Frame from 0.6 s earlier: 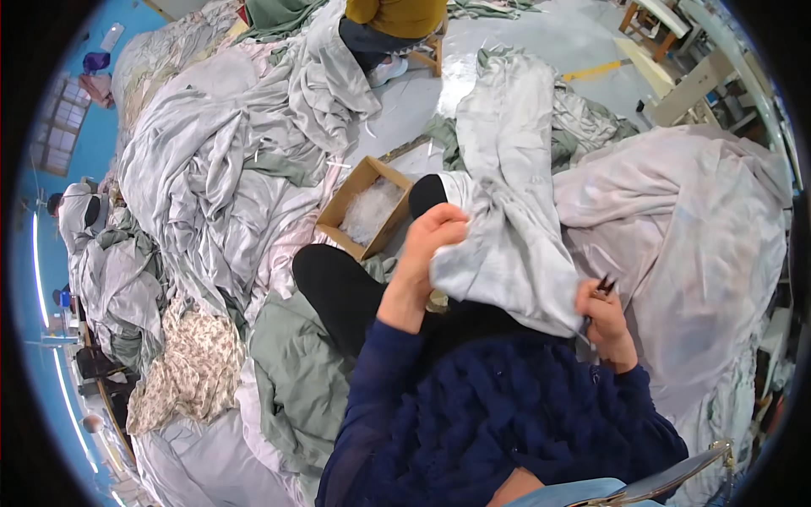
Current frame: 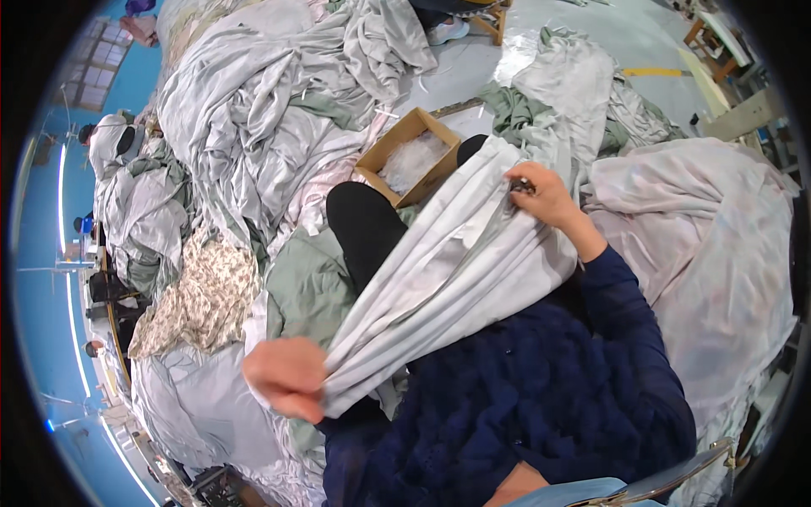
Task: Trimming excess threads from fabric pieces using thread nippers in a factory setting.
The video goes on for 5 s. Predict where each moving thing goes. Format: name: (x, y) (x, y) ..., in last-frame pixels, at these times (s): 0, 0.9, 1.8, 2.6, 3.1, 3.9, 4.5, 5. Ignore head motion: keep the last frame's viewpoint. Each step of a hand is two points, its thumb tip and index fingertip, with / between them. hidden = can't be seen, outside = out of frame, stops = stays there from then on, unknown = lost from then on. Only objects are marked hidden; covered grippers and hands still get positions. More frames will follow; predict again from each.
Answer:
light grey fabric piece with green reverse side: (469, 253) (504, 238) (508, 226) (508, 228) (513, 212) (522, 222) (494, 214) (502, 210)
black thread nippers: (522, 186) (524, 196) (544, 206) (546, 196) (562, 215) (545, 274) (529, 280) (508, 273)
left hand: (316, 420)/(313, 390) (495, 212)/(494, 202) (511, 219)/(500, 212) (516, 220)/(503, 207) (520, 223)/(508, 210) (530, 180)/(519, 169) (416, 197)/(414, 204) (470, 191)/(462, 173)
right hand: (513, 198)/(506, 179) (513, 204)/(515, 190) (529, 209)/(535, 214) (534, 192)/(536, 192) (541, 218)/(543, 231) (522, 284)/(529, 292) (513, 289)/(519, 293) (493, 287)/(498, 294)

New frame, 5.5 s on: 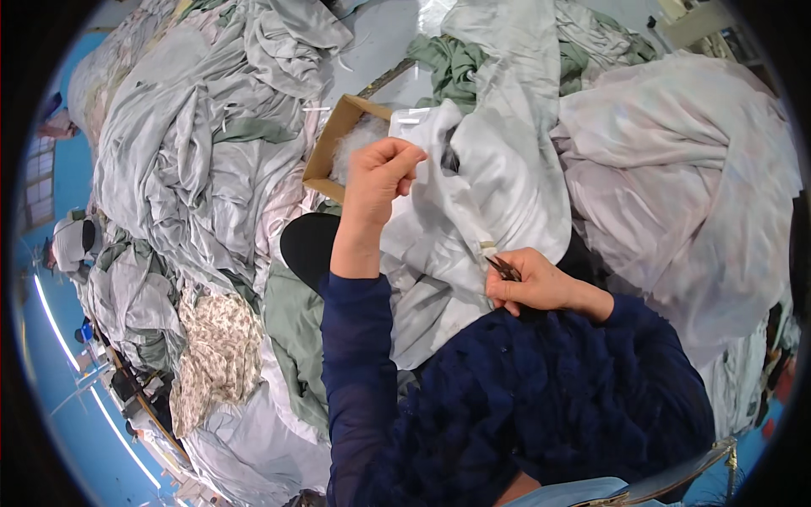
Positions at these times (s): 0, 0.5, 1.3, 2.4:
light grey fabric piece with green reverse side: (482, 203) (465, 204) (482, 178) (449, 149)
black thread nippers: (506, 269) (566, 254) (778, 201) (440, 136)
left hand: (418, 152)/(421, 160) (372, 108)/(377, 114) (124, 145)/(135, 141) (278, 206)/(288, 210)
right hand: (489, 292)/(495, 295) (546, 269)/(552, 272) (756, 184)/(751, 197) (440, 137)/(415, 131)

